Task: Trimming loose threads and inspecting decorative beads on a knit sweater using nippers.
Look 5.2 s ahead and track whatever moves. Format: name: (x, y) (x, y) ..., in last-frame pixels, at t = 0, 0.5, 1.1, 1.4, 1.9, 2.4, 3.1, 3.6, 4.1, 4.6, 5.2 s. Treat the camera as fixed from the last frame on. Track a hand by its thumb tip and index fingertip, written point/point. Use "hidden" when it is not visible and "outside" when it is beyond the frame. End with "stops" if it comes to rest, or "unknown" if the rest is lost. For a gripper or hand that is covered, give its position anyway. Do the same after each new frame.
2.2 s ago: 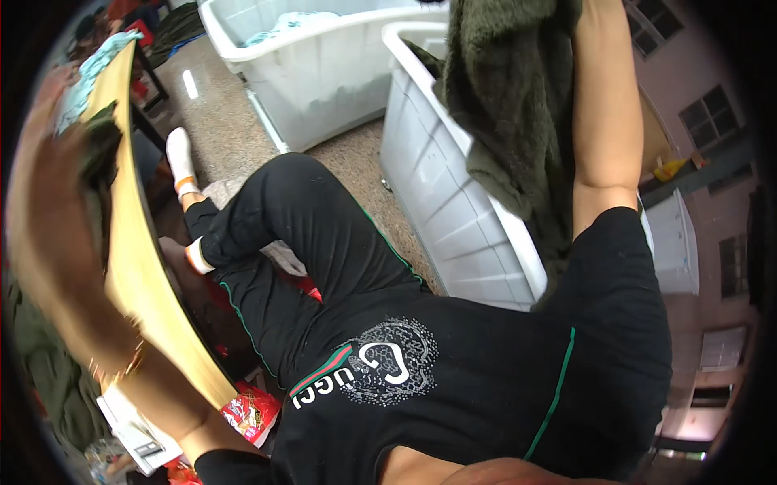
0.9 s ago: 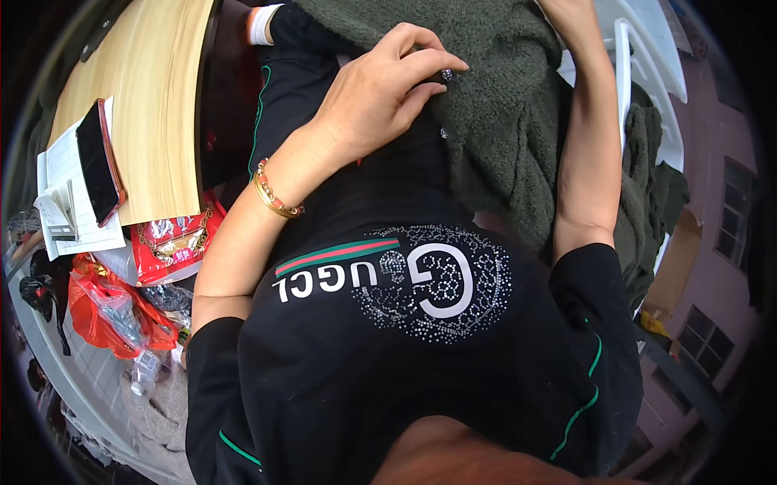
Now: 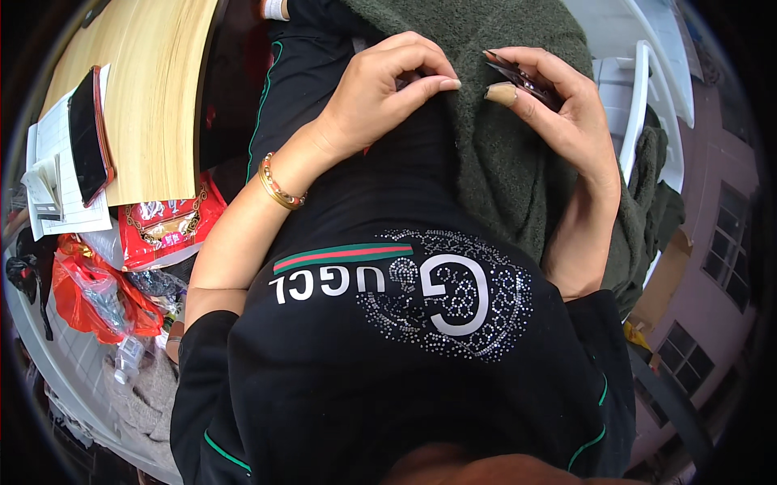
dark green knit sweater with beads: (510, 139) (500, 134) (500, 139) (501, 135) (514, 140) (525, 149) (402, 30) (459, 74) (476, 89) (467, 91) (461, 103)
black thread nippers: (524, 81) (506, 64) (480, 82) (501, 69) (519, 48) hidden hidden outside outside outside outside
left hand: (444, 86)/(446, 78) (436, 74)/(442, 75) (424, 58)/(428, 59) (397, 46)/(402, 48) (473, 145)/(463, 146) (492, 147)/(484, 150) unknown
right hand: (511, 93)/(498, 57) (505, 81)/(490, 49) (488, 94)/(469, 63) (502, 86)/(487, 54) (524, 55)/(513, 30) (535, 44)/(522, 25) unknown

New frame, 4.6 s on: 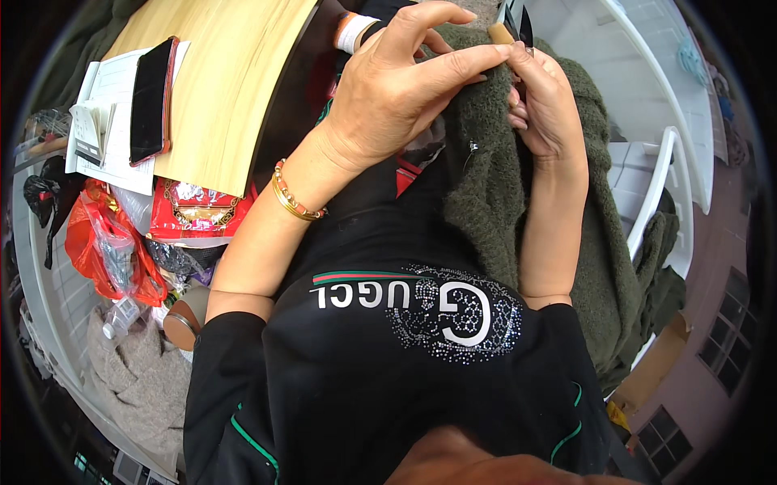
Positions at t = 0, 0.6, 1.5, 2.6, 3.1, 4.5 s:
dark green knit sweater with beads: (500, 170) (493, 177) (486, 191) (504, 199) (520, 199) (509, 225)
black thread nippers: (518, 30) (496, 51) (460, 116) (525, 111) (563, 106) (503, 184)
left hand: (477, 46)/(508, 31) (450, 86)/(450, 72) (436, 94)/(443, 96) (454, 78)/(461, 85) (495, 175)/(489, 183) (452, 163)/(466, 171)
right hand: (504, 32)/(501, 58) (481, 60)/(467, 67) (480, 128)/(467, 106) (499, 126)/(492, 100) (570, 133)/(571, 120) (525, 201)/(501, 161)

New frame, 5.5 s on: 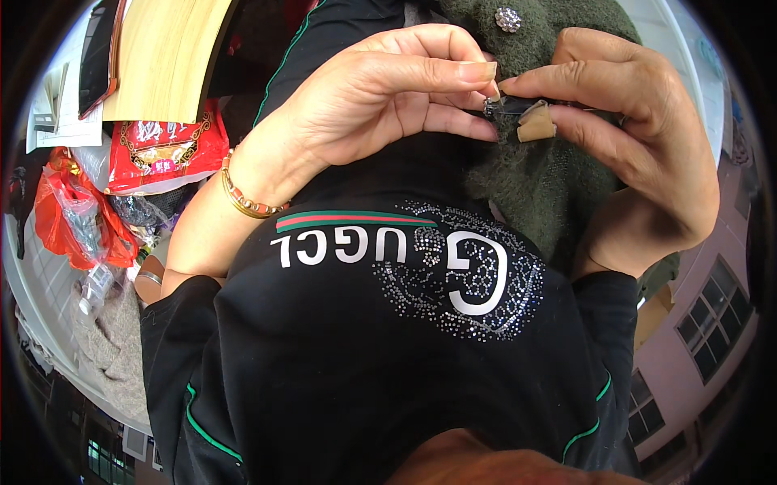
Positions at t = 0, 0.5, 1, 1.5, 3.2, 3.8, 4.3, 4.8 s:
dark green knit sweater with beads: (540, 164) (547, 171) (571, 133) (564, 127) (483, 108) (480, 106) (484, 101) (492, 97)
black thread nippers: (524, 108) (556, 96) (628, 72) hidden (506, 16) outside outside (519, 20)
left hand: (471, 60)/(486, 72) (455, 20)/(489, 37) (562, 181)/(562, 144) (585, 147)/(579, 116) outside outside outside outside
right hand: (545, 123)/(515, 68) (555, 113)/(528, 59) (622, 105)/(621, 65) (619, 60)/(613, 32) (455, 8)/outside outside outside (515, 43)/outside

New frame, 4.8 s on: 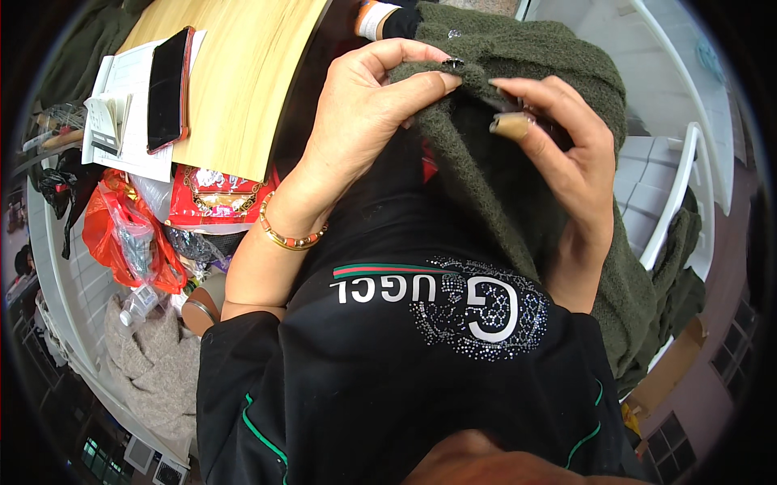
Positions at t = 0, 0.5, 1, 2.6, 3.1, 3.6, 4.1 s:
dark green knit sweater with beads: (510, 164) (510, 172) (509, 173) (509, 127) (652, 49) hidden hidden
black thread nippers: (516, 107) (498, 98) (488, 87) (709, 80) hidden hidden hidden
left hand: (450, 79)/(449, 67) (454, 83)/(454, 68) (455, 90)/(454, 73) (512, 232)/(513, 222) unknown
right hand: (514, 128)/(504, 87) (504, 115)/(497, 80) (505, 109)/(497, 77) unknown

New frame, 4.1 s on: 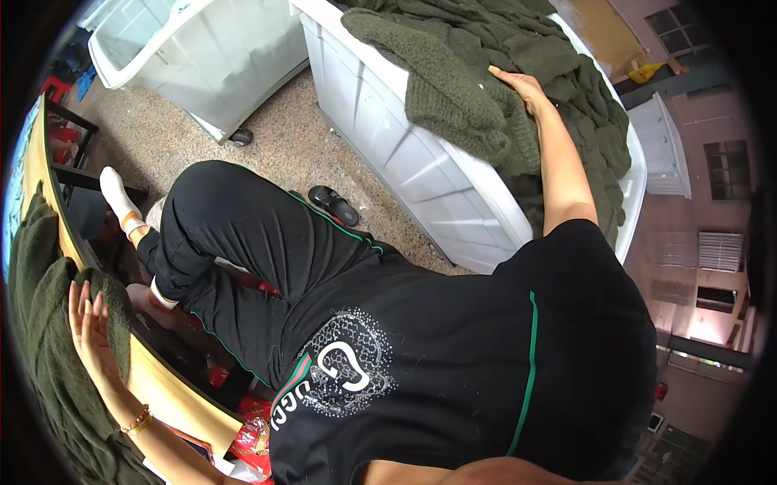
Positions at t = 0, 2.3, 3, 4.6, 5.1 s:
dark green knit sweater with beads: (449, 79) (212, 288) (278, 247) (242, 267) (242, 271)
left hand: (81, 305)/(75, 282) (111, 360)/(108, 337) (230, 271)/(217, 252) (184, 323)/(181, 306) (214, 313)/(201, 287)
right hand: (496, 72)/(497, 79) (83, 66)/(97, 55) (164, 95)/(182, 94) (124, 85)/(151, 68) (256, 193)/(221, 165)

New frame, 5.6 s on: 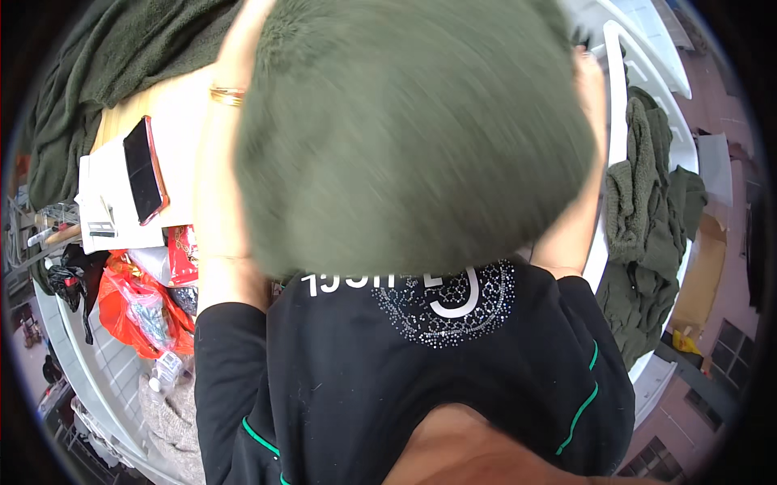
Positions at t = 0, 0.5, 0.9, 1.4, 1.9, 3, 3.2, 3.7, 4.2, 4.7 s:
dark green knit sweater with beads: (407, 133) (384, 94) (369, 97) (373, 87) (370, 86) (375, 99) (373, 100) (370, 100) (374, 98) (363, 109)
black thread nippers: (560, 94) (563, 87) (538, 99) (534, 93) (533, 89) (510, 116) (498, 114) (488, 118) (484, 113) (516, 117)
left hand: (377, 149)/(409, 94) (249, 20)/(244, 1) (427, 122)/(436, 104) (479, 97)/(498, 80) (488, 91)/(497, 79) (470, 107)/(470, 100) (468, 108)/(469, 101) (468, 117)/(467, 109) (467, 118)/(468, 112) (421, 128)/(436, 116)
right hand: (574, 59)/(564, 54) (541, 79)/(537, 67) (515, 95)/(511, 85) (518, 91)/(513, 89) (520, 88)/(511, 86) (500, 120)/(500, 93) (496, 127)/(493, 97) (489, 129)/(483, 101) (490, 126)/(484, 100) (496, 114)/(502, 88)

